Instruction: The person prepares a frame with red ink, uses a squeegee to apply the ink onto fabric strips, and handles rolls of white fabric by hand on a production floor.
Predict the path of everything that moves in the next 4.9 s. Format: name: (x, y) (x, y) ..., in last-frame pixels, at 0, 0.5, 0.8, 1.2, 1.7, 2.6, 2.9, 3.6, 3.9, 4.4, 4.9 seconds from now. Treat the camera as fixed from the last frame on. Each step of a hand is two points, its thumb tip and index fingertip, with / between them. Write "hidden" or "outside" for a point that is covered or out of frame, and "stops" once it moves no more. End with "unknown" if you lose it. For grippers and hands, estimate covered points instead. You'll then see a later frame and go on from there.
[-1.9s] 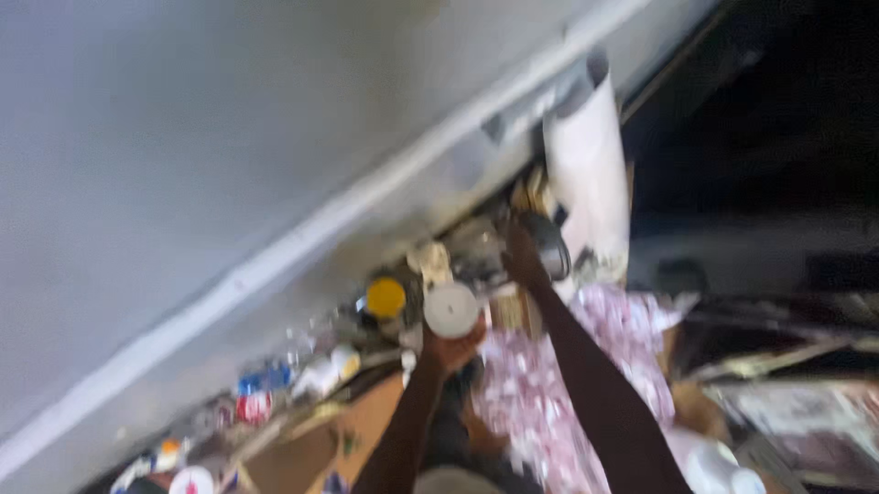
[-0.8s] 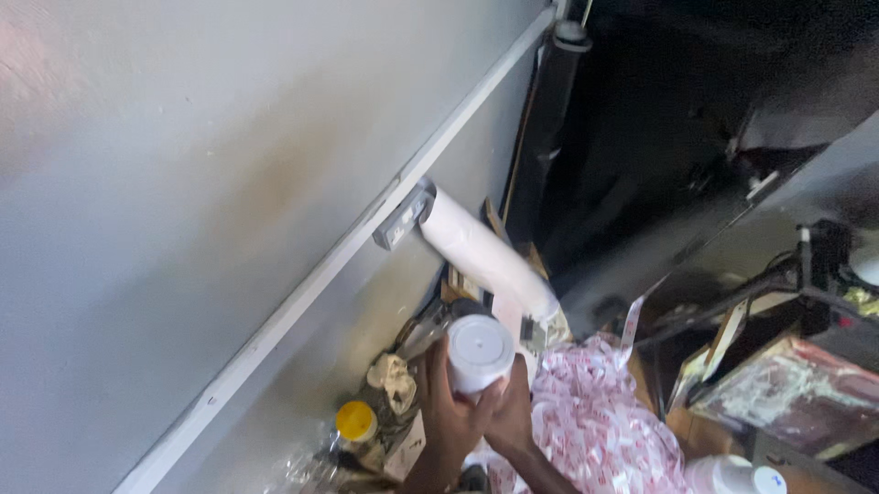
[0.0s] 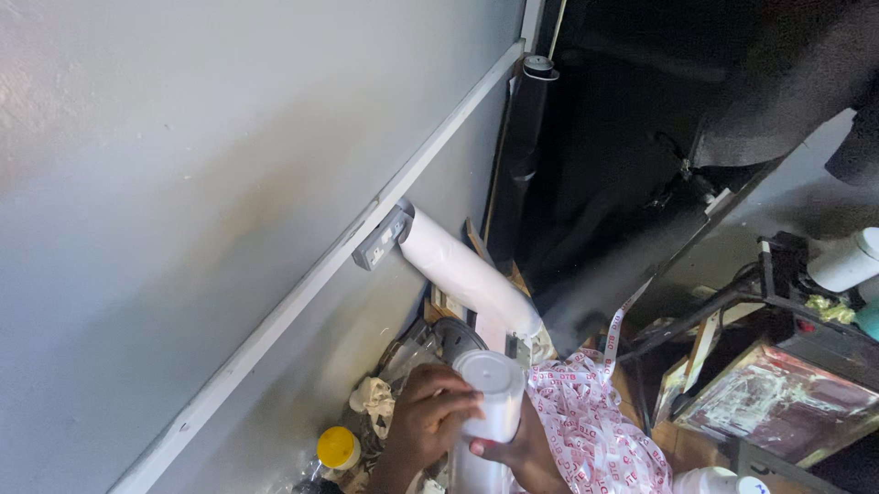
wrapped stack of white ribbon rolls: (485, 423) (482, 426) (483, 428) (482, 437) (483, 448) (494, 447) (487, 441) (437, 441) (430, 406) (401, 368) (402, 369)
single roll of white satin ribbon: hidden hidden hidden hidden hidden hidden hidden (414, 438) (368, 431) (373, 435) (411, 445)
left hand: (483, 405)/(480, 400) (491, 388)/(485, 369) (489, 380)/(495, 384) (493, 389)/(489, 364) (495, 379)/(499, 387) (424, 357)/(426, 362) (451, 371)/(458, 367) (427, 444)/(412, 412) (344, 430)/(348, 426) (333, 423)/(351, 412) (387, 432)/(401, 431)
right hand: (469, 443)/(480, 376) (464, 423)/(480, 376) (465, 423)/(482, 379) (462, 422)/(468, 379) (474, 421)/(481, 379) (523, 432)/(495, 403) (508, 431)/(483, 395) (437, 479)/(439, 416) (421, 435)/(436, 381) (397, 391)/(406, 348) (427, 423)/(430, 426)

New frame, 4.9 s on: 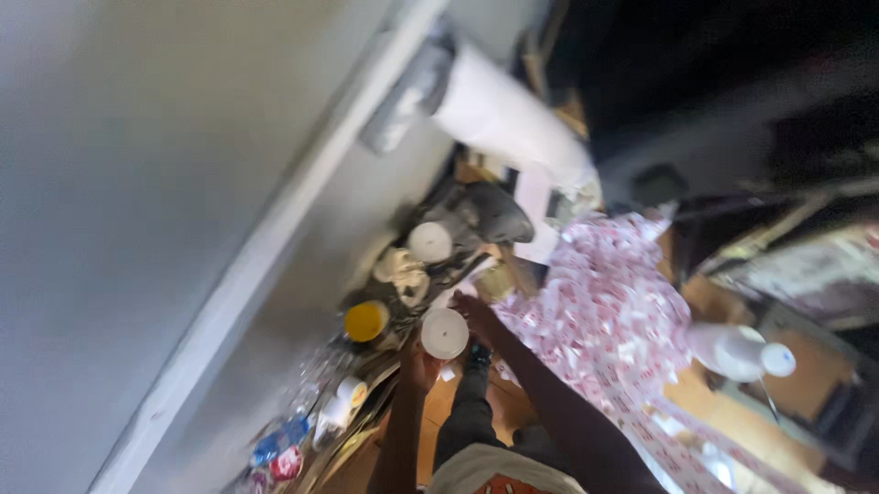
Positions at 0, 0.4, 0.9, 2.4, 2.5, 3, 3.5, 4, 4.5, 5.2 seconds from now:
single roll of white satin ribbon: (444, 333) (562, 375) (690, 466) outside outside outside outside outside outside outside
left hand: (419, 321)/(433, 317) (558, 346)/(560, 347) (690, 431)/(693, 480) outside outside/(684, 489) outside outside outside outside outside
right hand: (459, 298)/(462, 299) (577, 359)/(575, 352) outside/(709, 473) outside outside outside outside outside outside outside

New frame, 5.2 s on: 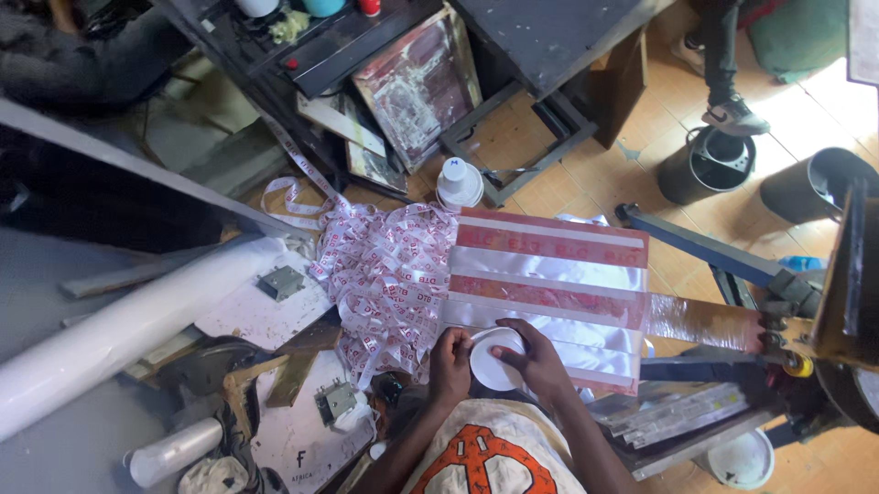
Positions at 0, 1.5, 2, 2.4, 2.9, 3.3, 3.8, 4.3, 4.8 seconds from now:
single roll of white satin ribbon: (497, 358) (520, 371) (498, 360) (496, 352) (489, 353) (491, 350) (498, 330) (533, 337) (589, 340)
left hand: (467, 338)/(468, 341) (452, 285)/(453, 288) (500, 367)/(488, 326) (492, 349)/(477, 315) (478, 344)/(470, 314) (478, 345)/(488, 331) (488, 343)/(490, 336) (490, 333)/(504, 324) (499, 314)/(498, 298)
right hand: (492, 353)/(495, 326) (513, 362)/(522, 324) (498, 346)/(515, 334) (495, 335)/(517, 327) (509, 332)/(509, 325) (503, 330)/(504, 318) (485, 344)/(527, 311) (538, 358)/(542, 303) (596, 361)/(576, 299)

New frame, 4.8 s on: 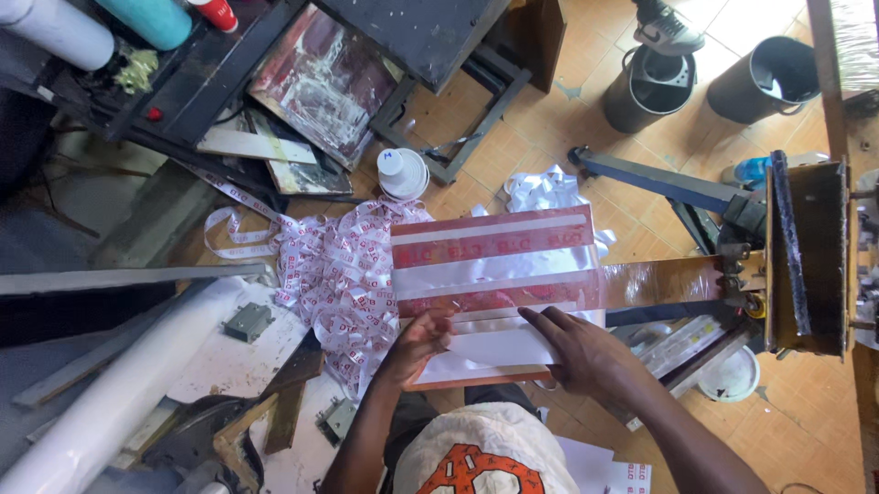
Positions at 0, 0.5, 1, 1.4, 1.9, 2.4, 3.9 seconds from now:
single roll of white satin ribbon: (544, 343) (589, 298) (636, 235) (643, 227) (635, 232) (639, 234) (648, 213)
left hand: (452, 332)/(449, 312) (430, 311)/(429, 308) (367, 261)/(356, 259) (364, 260)/(352, 259) (451, 253)/(439, 231) (579, 272)/(561, 242) (629, 220)/(689, 182)
right hand: (552, 370)/(521, 309) (592, 316)/(565, 264) (646, 251)/(629, 208) (647, 246)/(632, 204) (642, 248)/(624, 207) (648, 245)/(630, 203) (636, 228)/(648, 205)

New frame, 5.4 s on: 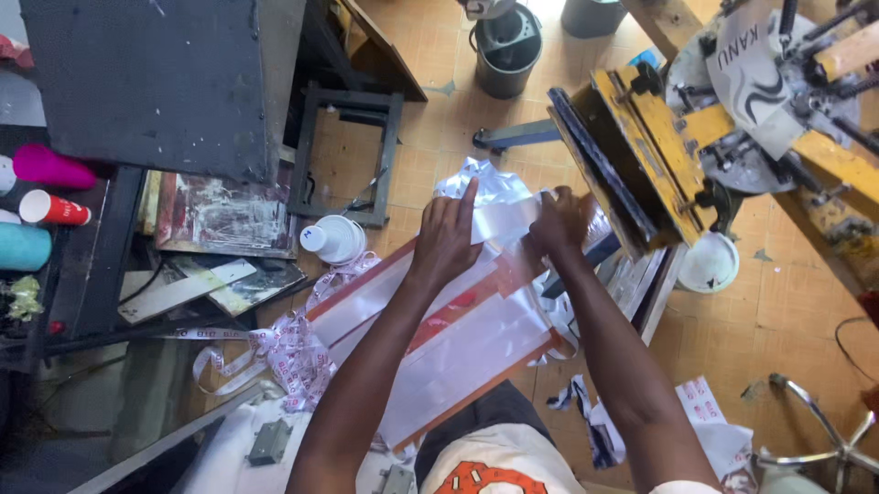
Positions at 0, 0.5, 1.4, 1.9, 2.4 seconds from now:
single roll of white satin ribbon: (529, 215) (511, 242) (502, 198) (502, 203) (500, 206)
left hand: (478, 243)/(475, 181) (489, 275)/(479, 219) (482, 218)/(485, 156) (484, 226)/(490, 164) (488, 224)/(483, 161)
right hand: (529, 223)/(531, 197) (517, 249)/(524, 223) (509, 207)/(512, 189) (520, 214)/(512, 197) (515, 212)/(510, 190)

